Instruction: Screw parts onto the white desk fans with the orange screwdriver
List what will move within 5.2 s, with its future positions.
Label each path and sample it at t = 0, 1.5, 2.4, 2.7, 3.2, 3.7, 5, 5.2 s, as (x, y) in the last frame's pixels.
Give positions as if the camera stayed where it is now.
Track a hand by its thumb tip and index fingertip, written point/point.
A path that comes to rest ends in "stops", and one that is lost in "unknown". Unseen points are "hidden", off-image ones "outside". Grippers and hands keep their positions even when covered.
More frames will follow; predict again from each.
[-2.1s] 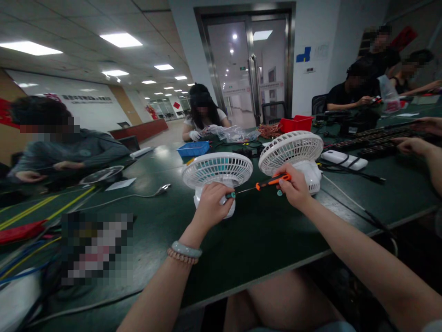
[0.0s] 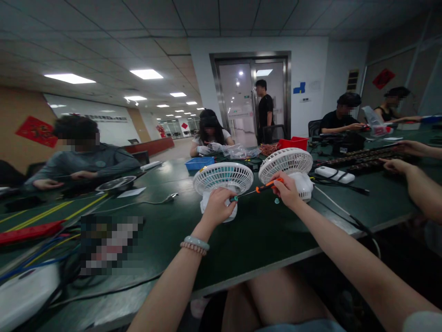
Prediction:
right hand: (275, 181)/(272, 182) (279, 178)/(276, 182) (278, 182)/(274, 181) (277, 178)/(273, 179) (279, 176)/(271, 176) (280, 176)/(271, 172) (279, 183)/(272, 177) (278, 181)/(274, 178)

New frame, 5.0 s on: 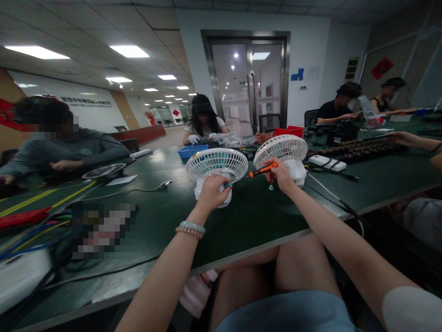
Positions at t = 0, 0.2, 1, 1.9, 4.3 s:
orange and black screwdriver: (260, 171) (260, 170) (261, 191) hidden (271, 194)
white desk fan with teal blades: (217, 172) (217, 172) (217, 172) (217, 172) (228, 175)
left hand: (229, 188)/(231, 183) (230, 188)/(232, 183) (230, 187)/(233, 185) (229, 188)/(234, 182) (221, 179)/(207, 168)
right hand: (271, 170)/(265, 164) (271, 168)/(266, 165) (261, 196)/(262, 197) (263, 193)/(261, 194) unknown

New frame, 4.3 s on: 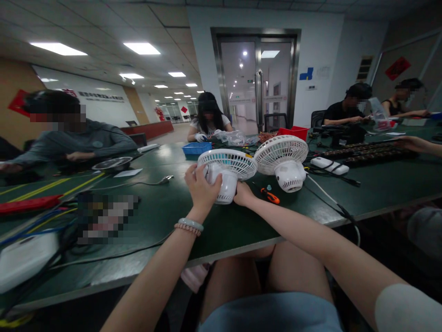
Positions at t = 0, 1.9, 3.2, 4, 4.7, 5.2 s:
white desk fan with teal blades: (225, 173) hidden (218, 166) stops

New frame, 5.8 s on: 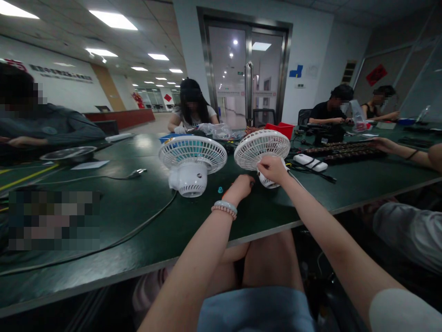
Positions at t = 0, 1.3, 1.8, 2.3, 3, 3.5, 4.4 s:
left hand: (252, 184)/(256, 183) (253, 175)/(255, 171) (255, 175)/(254, 172) (253, 173)/(256, 168) (253, 173)/(254, 170) (255, 174)/(256, 170) (252, 170)/(253, 165)

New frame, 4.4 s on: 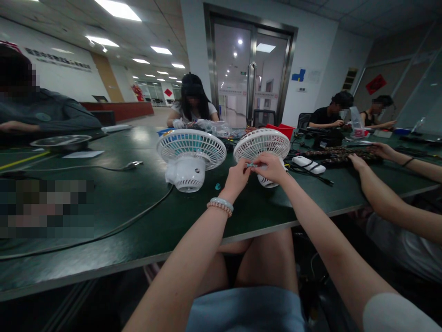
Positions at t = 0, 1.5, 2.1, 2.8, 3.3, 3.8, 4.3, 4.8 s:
left hand: (250, 169)/(251, 163) (254, 174)/(256, 171) (254, 174)/(256, 171) (254, 170)/(254, 166) (254, 172)/(256, 168) (256, 172)/(257, 170) (256, 170)/(255, 171) (257, 166)/(255, 176)
right hand: (253, 169)/(254, 167) (261, 157)/(254, 155) (258, 162)/(253, 163) (258, 175)/(251, 165) (258, 174)/(252, 168) (262, 165)/(255, 163) stops

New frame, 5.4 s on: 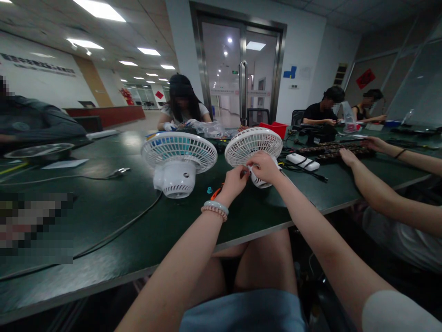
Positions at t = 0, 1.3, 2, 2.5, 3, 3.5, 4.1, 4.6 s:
left hand: (247, 174)/(249, 172) (238, 179)/(243, 174) (238, 186)/(243, 189) (238, 172)/(240, 169) (244, 175)/(243, 171) (246, 176)/(243, 171) (244, 176)/(241, 171) (245, 176)/(245, 174)
right hand: (255, 168)/(248, 168) (248, 175)/(248, 173) (247, 176)/(247, 174) stops

